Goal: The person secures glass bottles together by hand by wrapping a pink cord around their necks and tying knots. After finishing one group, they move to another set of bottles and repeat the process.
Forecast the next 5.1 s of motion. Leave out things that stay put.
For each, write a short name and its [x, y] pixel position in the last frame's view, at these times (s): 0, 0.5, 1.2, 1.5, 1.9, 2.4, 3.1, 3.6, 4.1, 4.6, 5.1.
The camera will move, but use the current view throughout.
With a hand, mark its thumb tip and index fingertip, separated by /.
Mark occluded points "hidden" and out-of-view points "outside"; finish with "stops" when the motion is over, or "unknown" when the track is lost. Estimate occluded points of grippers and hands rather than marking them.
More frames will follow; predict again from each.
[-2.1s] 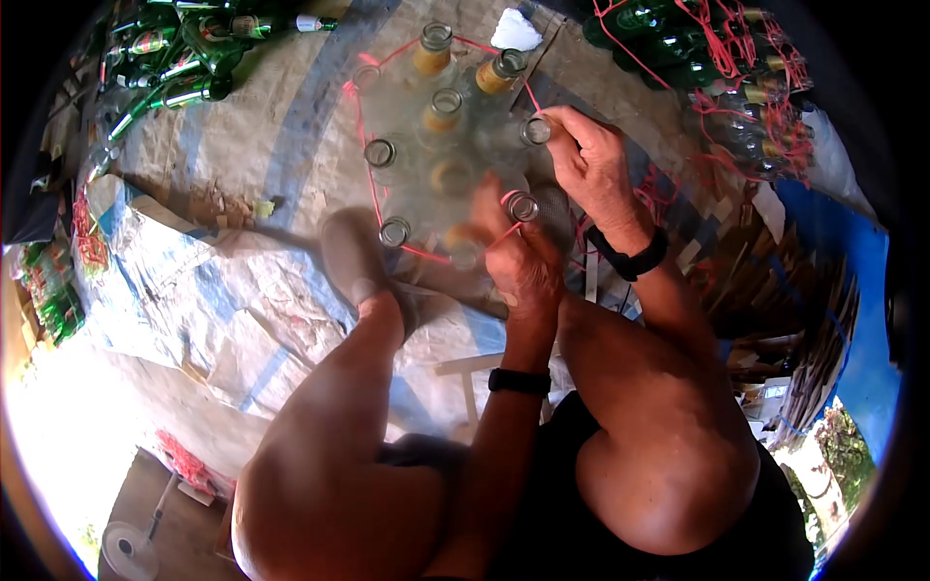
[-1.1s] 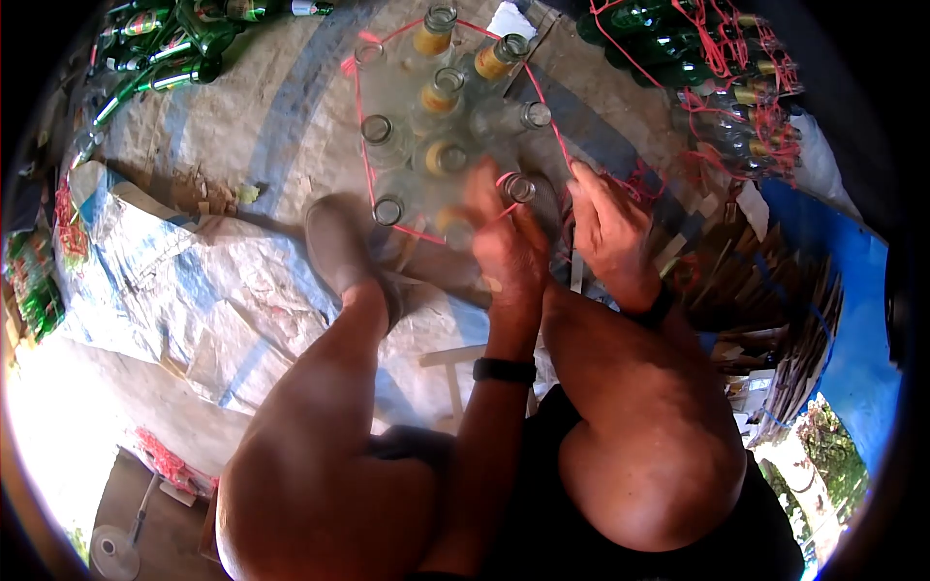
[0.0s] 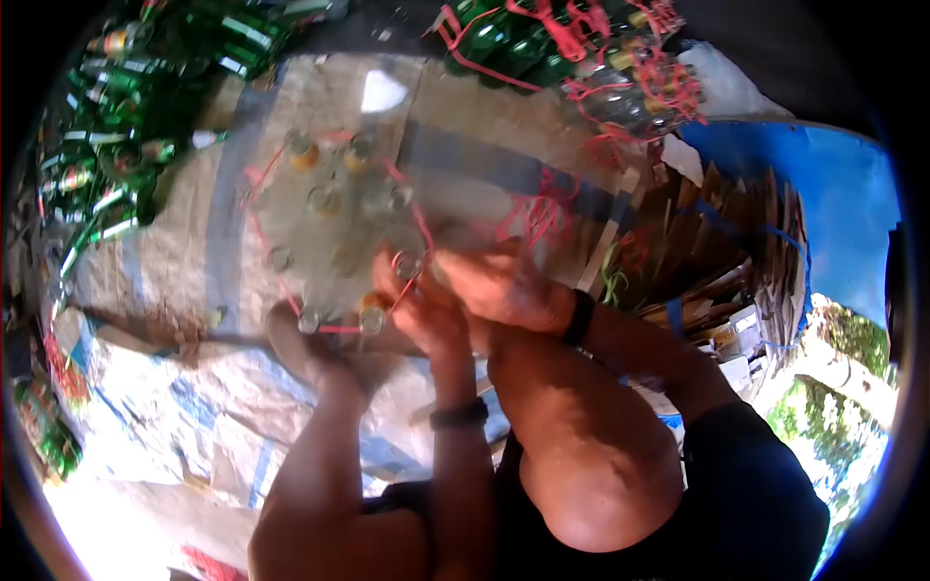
pink cord: [423, 237] [420, 237] [357, 317] [359, 318] [401, 271] [405, 266] [415, 249] [412, 245] [415, 243] [411, 242] [408, 237]
left hand: [417, 257]/[388, 240] [416, 258]/[384, 241] [435, 252]/[409, 242] [430, 261]/[420, 262] [421, 254]/[378, 244] [429, 250]/[384, 243] [420, 256]/[384, 244] [412, 261]/[383, 242] [427, 268]/[414, 252] [432, 273]/[449, 270] [419, 275]/[433, 267]
right hand: [456, 280]/[444, 260] [450, 278]/[433, 270] [413, 294]/[407, 287] [396, 278]/[397, 265] [380, 256]/[379, 241] [394, 239]/[398, 228] [425, 245]/[430, 242] [434, 264]/[435, 260] [456, 283]/[456, 280] [454, 300]/[452, 294] [498, 289]/[497, 280]

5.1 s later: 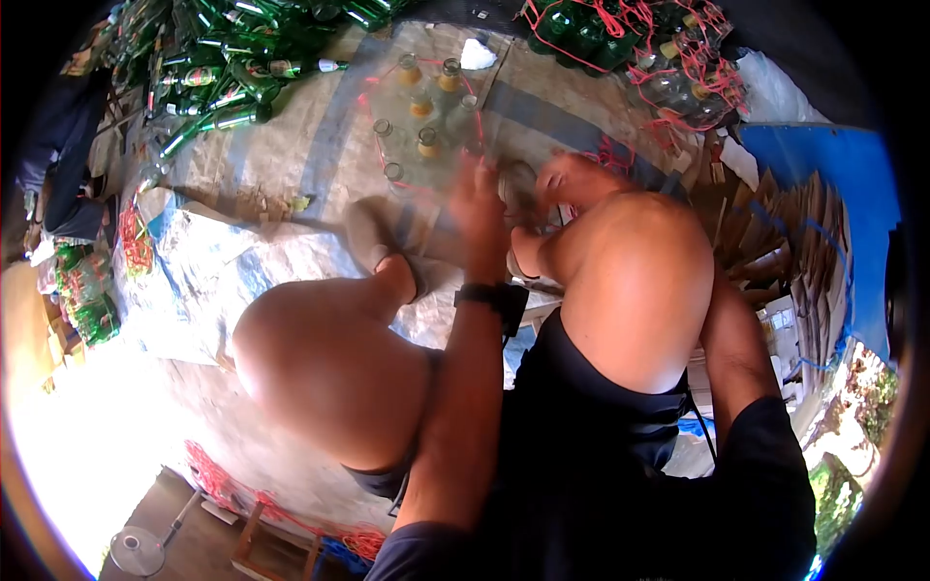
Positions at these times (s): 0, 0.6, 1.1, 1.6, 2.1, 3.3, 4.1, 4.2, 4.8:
pink cord: [478, 139] [465, 163] [458, 176] [467, 181] [465, 185] [452, 160] [448, 146] stops
left hand: [481, 161]/[494, 162] [468, 177]/[471, 183] [459, 186]/[460, 188] [450, 182]/[461, 184] [448, 185]/[464, 196] [453, 173]/[474, 183] [456, 169]/[475, 166] stops
right hand: [545, 199]/[546, 197] [481, 134]/[474, 132] [448, 150]/[438, 160] [470, 167]/[463, 162] [470, 165]/[470, 160] [434, 135]/[433, 135] [437, 111]/[429, 106] [435, 111]/[426, 106] [441, 119]/[410, 119]

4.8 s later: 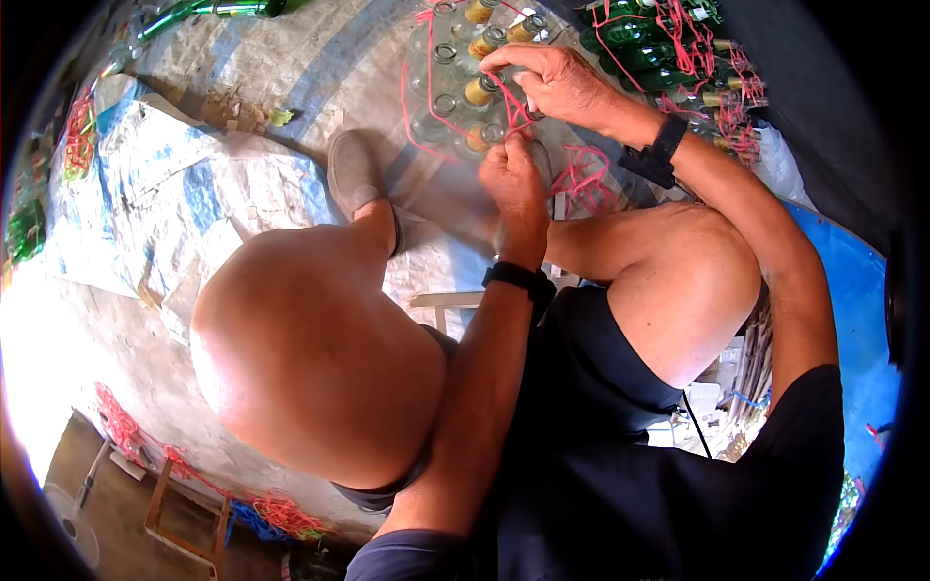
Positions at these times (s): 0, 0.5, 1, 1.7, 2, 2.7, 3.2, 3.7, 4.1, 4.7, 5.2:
pink cord: [511, 107] [513, 121] [510, 123] [507, 124] [502, 124] [508, 131] [552, 205] [541, 191] [511, 186] [533, 192] [532, 195]
left hand: [513, 127]/[534, 132] [512, 128]/[532, 132] [502, 143]/[522, 151] [508, 152]/[514, 161] [505, 153]/[505, 162] [518, 145]/[504, 155] [549, 154]/[529, 153] [506, 110]/[490, 116] [483, 113]/[469, 115] [463, 127]/[459, 122] [460, 130]/[456, 122]
right hand: [525, 73]/[489, 58] [494, 89]/[476, 74] [497, 84]/[486, 74] [525, 118]/[477, 77] [524, 112]/[474, 76] [524, 112]/[485, 89] [519, 121]/[496, 99] [498, 125]/[491, 103] [502, 116]/[482, 96] [501, 117]/[481, 96] [503, 116]/[474, 94]

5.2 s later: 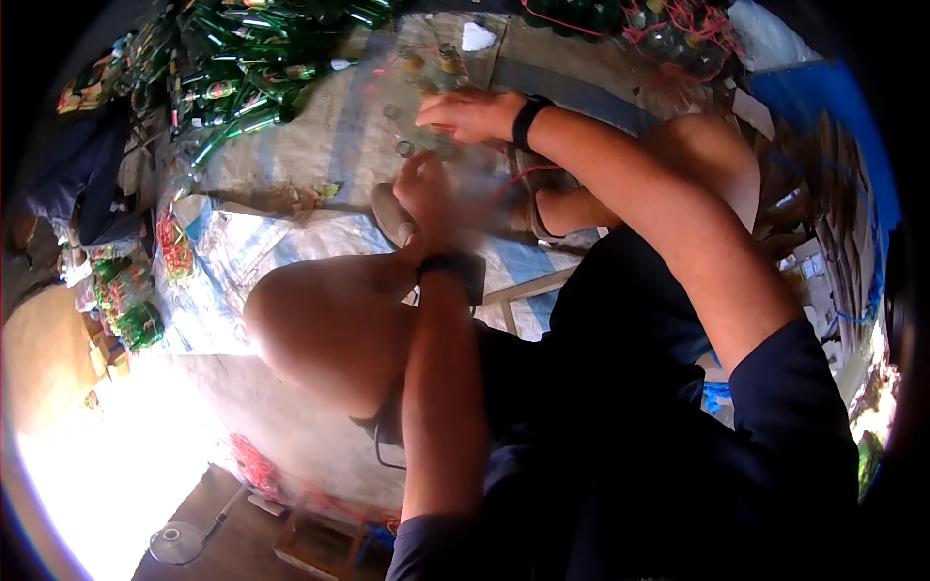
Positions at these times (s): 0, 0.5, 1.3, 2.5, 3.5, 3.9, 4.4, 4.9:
pink cord: [516, 176] [510, 183] [500, 189] [489, 151] [496, 190] [490, 197] stops
left hand: [430, 153]/[429, 148] [438, 158]/[435, 155] [449, 160]/[446, 150] [469, 179]/[466, 170] [468, 180]/[469, 176] [472, 182]/[472, 179] [460, 179]/[458, 182] [455, 179]/[456, 185]
right hand: [455, 127]/[424, 123] [458, 130]/[421, 115] [482, 130]/[439, 97] [546, 72]/[508, 50] [461, 150]/[457, 156] [468, 177]/[471, 173] [473, 178]/[460, 179] [470, 170]/[454, 178]

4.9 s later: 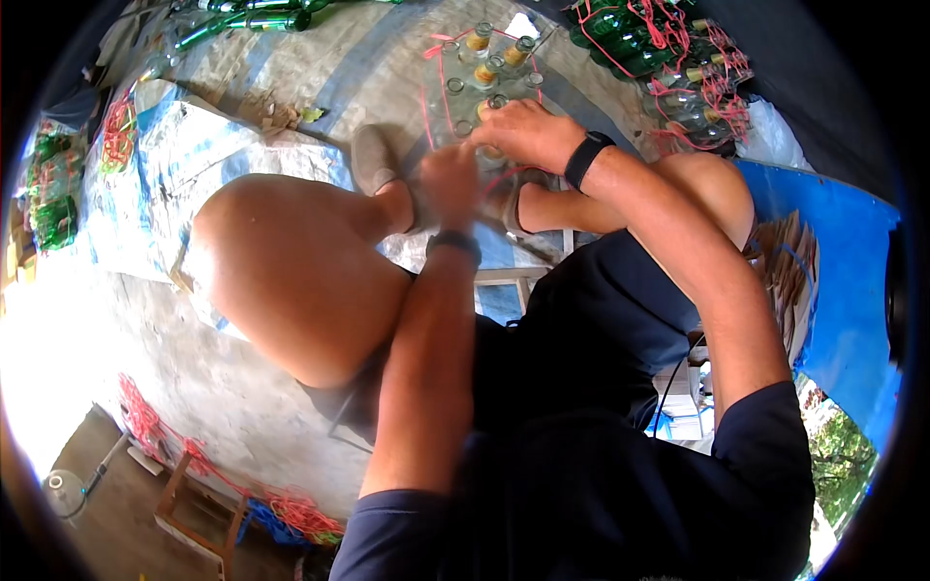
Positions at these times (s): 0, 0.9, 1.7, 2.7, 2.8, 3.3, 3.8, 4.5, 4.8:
pink cord: [497, 171] [500, 140] [500, 124] [496, 125] [497, 124] [486, 132] [478, 141] [496, 182] [498, 182]
left hand: [475, 140]/[468, 147] [474, 133]/[479, 141] [480, 136]/[480, 139] [480, 141]/[485, 142] [481, 141]/[487, 143] [468, 140]/[470, 146] [460, 141]/[462, 143] [474, 142]/[464, 145] [467, 130]/[456, 134]
right hand: [501, 136]/[479, 138] [509, 119]/[501, 114] [514, 90]/[518, 87] [497, 83]/[496, 79] [496, 83]/[494, 81] [497, 104]/[503, 96] [490, 128]/[495, 104] [499, 121]/[499, 102] [498, 124]/[497, 97]

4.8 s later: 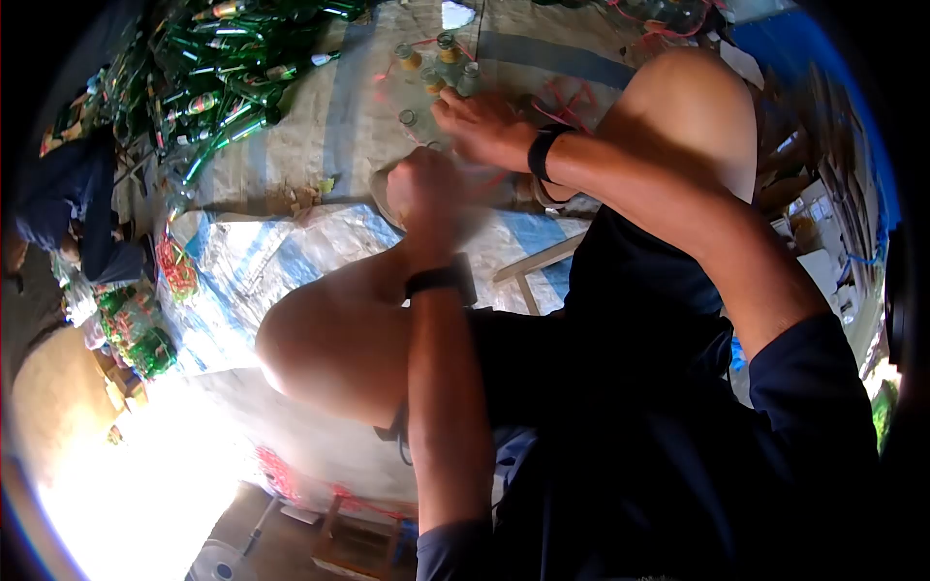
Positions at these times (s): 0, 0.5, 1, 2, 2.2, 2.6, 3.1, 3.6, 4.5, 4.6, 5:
bundle of clear glass bottles: [434, 102] [435, 96] [434, 95] [432, 99] [429, 98] [435, 101] [444, 108] [443, 119] stops
pink cord: [491, 180] [453, 155] [434, 143] [442, 146] [447, 150] [454, 147] [471, 137] [494, 132] [497, 127] [497, 129] [484, 146]
left hand: [438, 151]/[433, 158] [430, 124]/[427, 129] [425, 133]/[415, 133] [424, 139]/[425, 138] [418, 140]/[421, 138] [417, 144]/[416, 140] [429, 155]/[430, 150] [477, 165]/[473, 157] [488, 155]/[484, 150] [489, 155]/[483, 150] [479, 153]/[480, 152]
right hand: [463, 129]/[447, 107] [458, 131]/[439, 107] [460, 135]/[447, 111] [459, 131]/[449, 110] [457, 141]/[454, 113] [473, 149]/[462, 125] [484, 146]/[477, 135] [512, 127]/[508, 122] [510, 103]/[484, 102] [494, 107]/[474, 115] [486, 126]/[478, 138]

